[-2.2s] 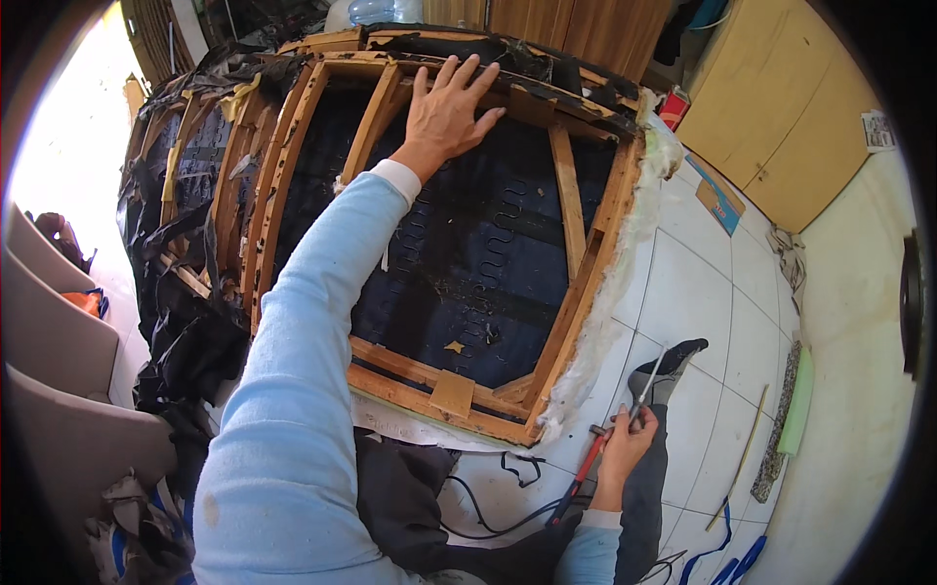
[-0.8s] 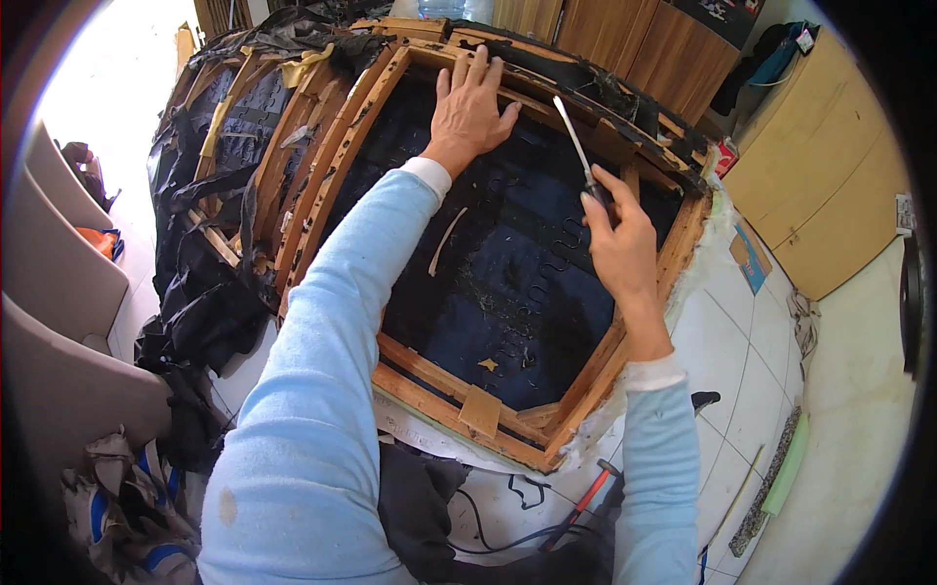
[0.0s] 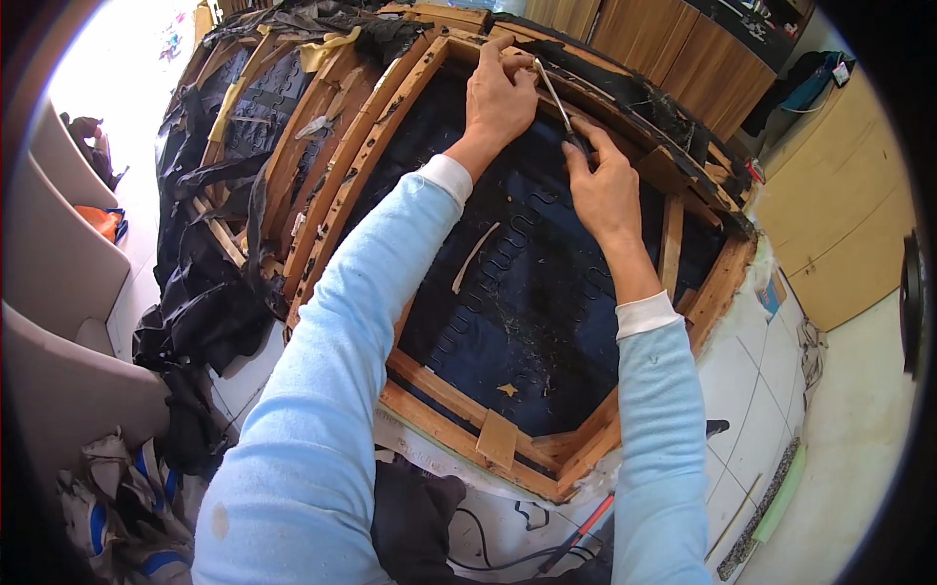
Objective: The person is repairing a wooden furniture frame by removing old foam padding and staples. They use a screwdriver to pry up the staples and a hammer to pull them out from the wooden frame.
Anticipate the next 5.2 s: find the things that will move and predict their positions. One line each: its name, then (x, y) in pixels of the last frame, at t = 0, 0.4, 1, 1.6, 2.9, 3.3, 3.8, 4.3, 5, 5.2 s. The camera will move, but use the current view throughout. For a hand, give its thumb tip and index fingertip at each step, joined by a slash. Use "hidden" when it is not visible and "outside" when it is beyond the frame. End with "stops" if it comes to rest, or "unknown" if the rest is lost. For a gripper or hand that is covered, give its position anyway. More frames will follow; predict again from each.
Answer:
black-handled screwdriver: (567, 124) (562, 129) (561, 135) (553, 138) (639, 126) (669, 278) (632, 500) (582, 489) (691, 359) (642, 194)
left hand: (523, 69)/(510, 41) (521, 70)/(511, 41) (517, 69)/(512, 43) (520, 70)/(514, 43) (538, 84)/(525, 44) (557, 108)/(563, 67) (611, 143)/(612, 89) (570, 113)/(574, 79) (581, 86)/(576, 81) (583, 75)/(577, 60)
right hand: (569, 145)/(575, 126) (566, 156)/(572, 136) (566, 158)/(564, 141) (553, 159)/(564, 136) (612, 151)/(617, 154) (648, 325)/(653, 305) (613, 510)/(620, 508) (572, 493)/(583, 489) (668, 393)/(685, 377) (648, 232)/(655, 202)

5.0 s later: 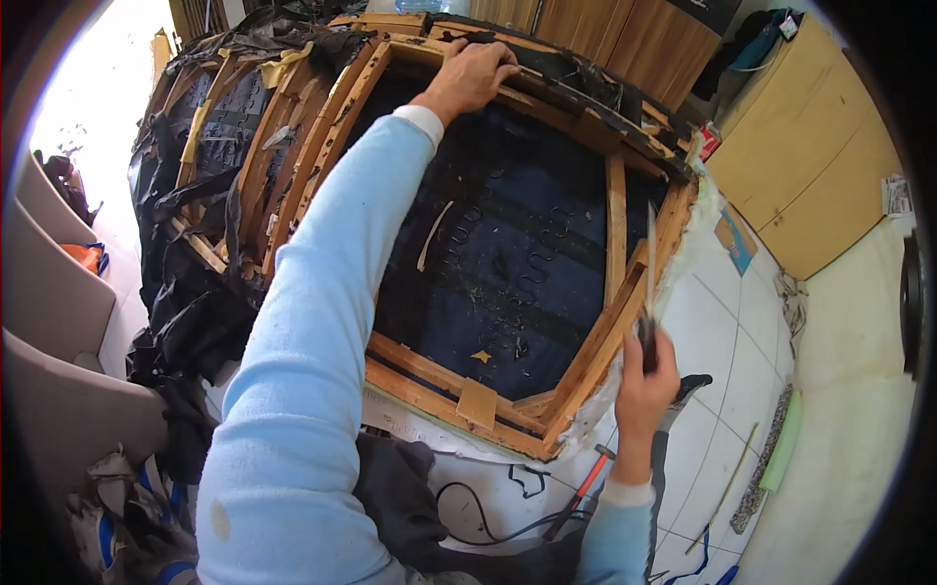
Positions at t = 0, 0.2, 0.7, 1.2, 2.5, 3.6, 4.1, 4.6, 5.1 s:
black-handled screwdriver: (650, 300) (574, 152) (543, 131) (538, 127) (624, 242) (641, 321) (608, 172) (613, 161) (605, 159)
left hand: (513, 67)/(509, 64) (512, 57)/(506, 45) (540, 93)/(510, 36) (538, 87)/(511, 31) (544, 117)/(540, 66) (586, 105)/(579, 88) (582, 95)/(577, 86) (596, 122)/(577, 89) (589, 117)/(581, 82)
right hand: (633, 335)/(649, 318) (583, 184)/(587, 158) (547, 150)/(550, 133) (535, 139)/(539, 127) (634, 257)/(591, 259) (631, 353)/(634, 340) (608, 192)/(617, 176) (614, 170)/(621, 160) (605, 173)/(613, 158)

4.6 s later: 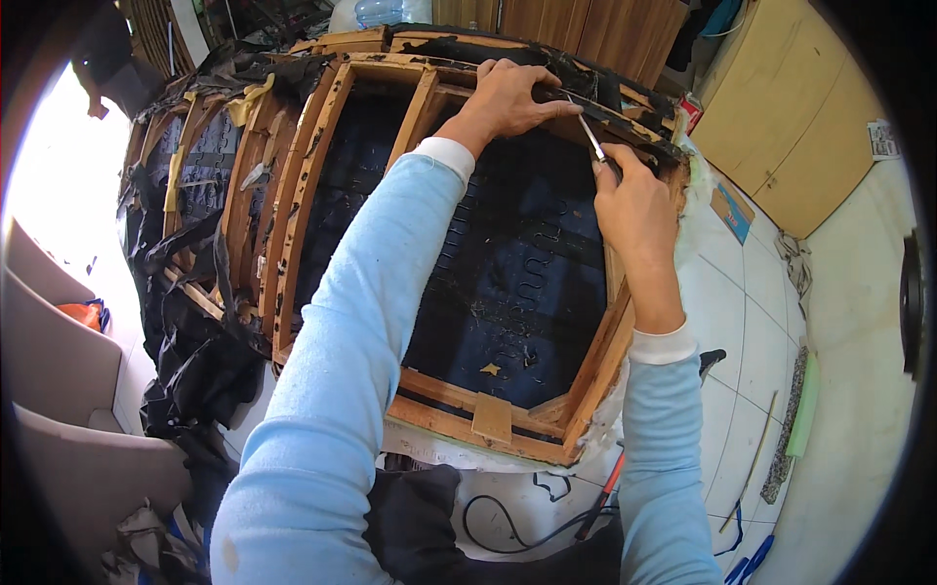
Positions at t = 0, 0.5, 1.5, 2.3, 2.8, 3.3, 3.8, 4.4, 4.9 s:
black-handled screwdriver: (600, 155) (591, 153) (587, 168) (603, 163) (595, 161) (620, 149) (613, 155) (588, 165) (659, 427)
left hand: (577, 116)/(553, 83) (569, 112)/(556, 75) (555, 107)/(556, 78) (554, 107)/(560, 82) (555, 110)/(563, 83) (559, 118)/(566, 87) (562, 117)/(568, 85) (553, 118)/(558, 68) (589, 135)/(578, 83)
right hand: (602, 164)/(608, 152) (594, 169)/(599, 152) (592, 170)/(578, 185) (608, 185)/(616, 178) (598, 183)/(605, 178) (635, 160)/(631, 176) (616, 170)/(627, 174) (609, 168)/(573, 190) (641, 427)/(634, 428)

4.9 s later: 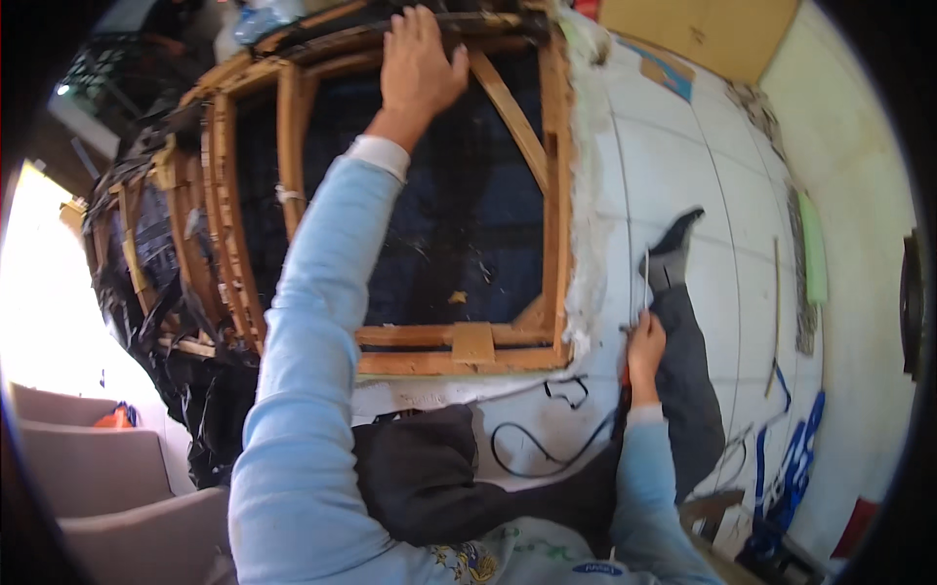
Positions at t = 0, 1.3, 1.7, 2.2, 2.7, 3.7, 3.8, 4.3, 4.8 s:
black-handled screwdriver: (646, 303) (605, 305) stops
orange-handled hammer: (625, 376) (622, 356) (611, 369) (588, 371) (600, 310) (611, 250) (603, 235) (606, 215) (612, 182)
left hand: (461, 47)/(429, 8) (580, 324)/(549, 270) (570, 348)/(553, 278) (533, 312)/(527, 272) (567, 334)/(556, 279) (576, 274)/(556, 224) (576, 263)/(559, 218) (573, 220)/(561, 188) (571, 194)/(562, 175)
right hand: (640, 310)/(635, 314) (610, 375)/(618, 363) (598, 360)/(606, 353) (591, 388)/(597, 386) (602, 333)/(609, 329) (609, 270)/(619, 272) (609, 261)/(618, 261) (614, 245)/(625, 250) (619, 212)/(629, 220)

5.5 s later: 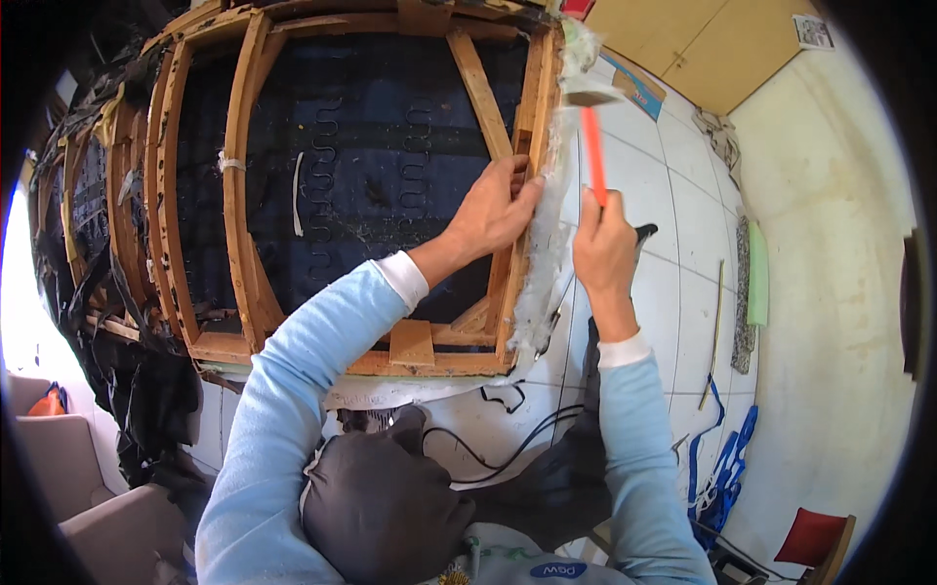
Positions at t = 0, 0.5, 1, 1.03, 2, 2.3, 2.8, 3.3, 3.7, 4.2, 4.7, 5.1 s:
orange-handled hammer: (596, 158) (606, 123) (634, 154) (652, 175) (574, 199) (580, 228) (616, 172) (610, 148) (573, 155) (575, 146) (602, 151) (608, 195)
left hand: (543, 181)/(522, 164) (559, 153)/(511, 139) (553, 170)/(513, 152) (551, 181)/(512, 159) (543, 220)/(508, 178) (535, 238)/(513, 185) (559, 113)/(515, 90) (561, 112)/(519, 100) (502, 86)/(527, 98) (499, 81)/(529, 98) (542, 77)/(520, 88) (560, 146)/(499, 104)
right hand: (589, 197)/(597, 205) (591, 157)/(600, 169) (612, 190)/(614, 195) (619, 203)/(618, 207) (573, 235)/(578, 242) (568, 256)/(575, 262) (597, 215)/(601, 204) (606, 194)/(622, 154) (580, 205)/(590, 162) (585, 195)/(598, 153) (598, 194)/(615, 156) (602, 240)/(616, 203)

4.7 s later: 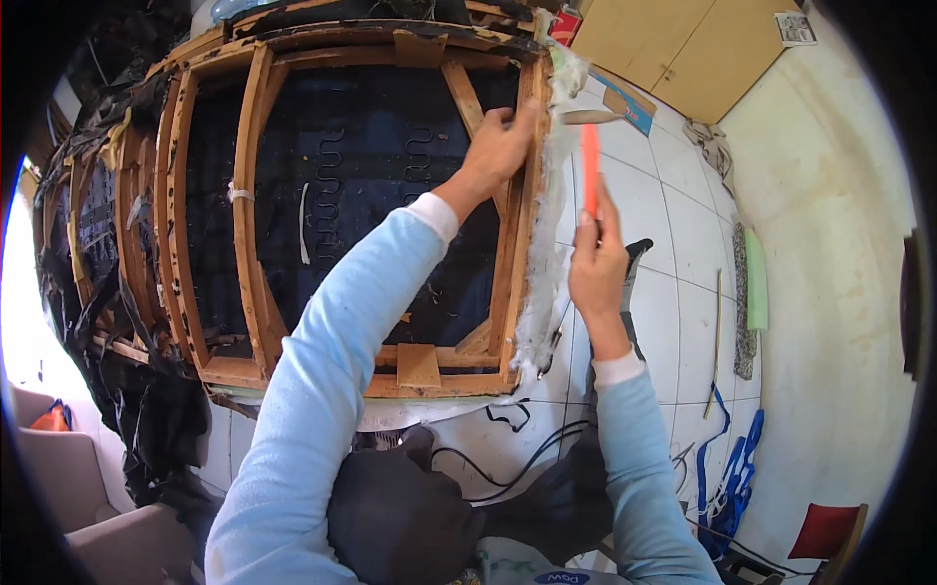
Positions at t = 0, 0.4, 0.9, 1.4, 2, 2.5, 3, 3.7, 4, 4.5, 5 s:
orange-handled hammer: (591, 174) (600, 216) (586, 251) (583, 270) (596, 304) (593, 274) (595, 288) (580, 347) (550, 315) (573, 333) (591, 369)
left hand: (532, 105)/(512, 116) (552, 171)/(493, 133) (540, 239)/(479, 189) (541, 252)/(478, 196) (547, 272)/(480, 211) (552, 281)/(488, 211) (533, 257)/(493, 209) (529, 344)/(483, 259) (525, 347)/(484, 258) (528, 292)/(485, 241) (521, 364)/(475, 296)
right hand: (590, 216)/(604, 178) (596, 260)/(607, 223) (580, 296)/(591, 260) (573, 313)/(589, 279) (570, 308)/(579, 273) (570, 293)/(579, 258) (583, 331)/(597, 297) (562, 357)/(568, 327) (560, 353)/(562, 321) (564, 371)/(575, 340) (571, 396)/(589, 368)

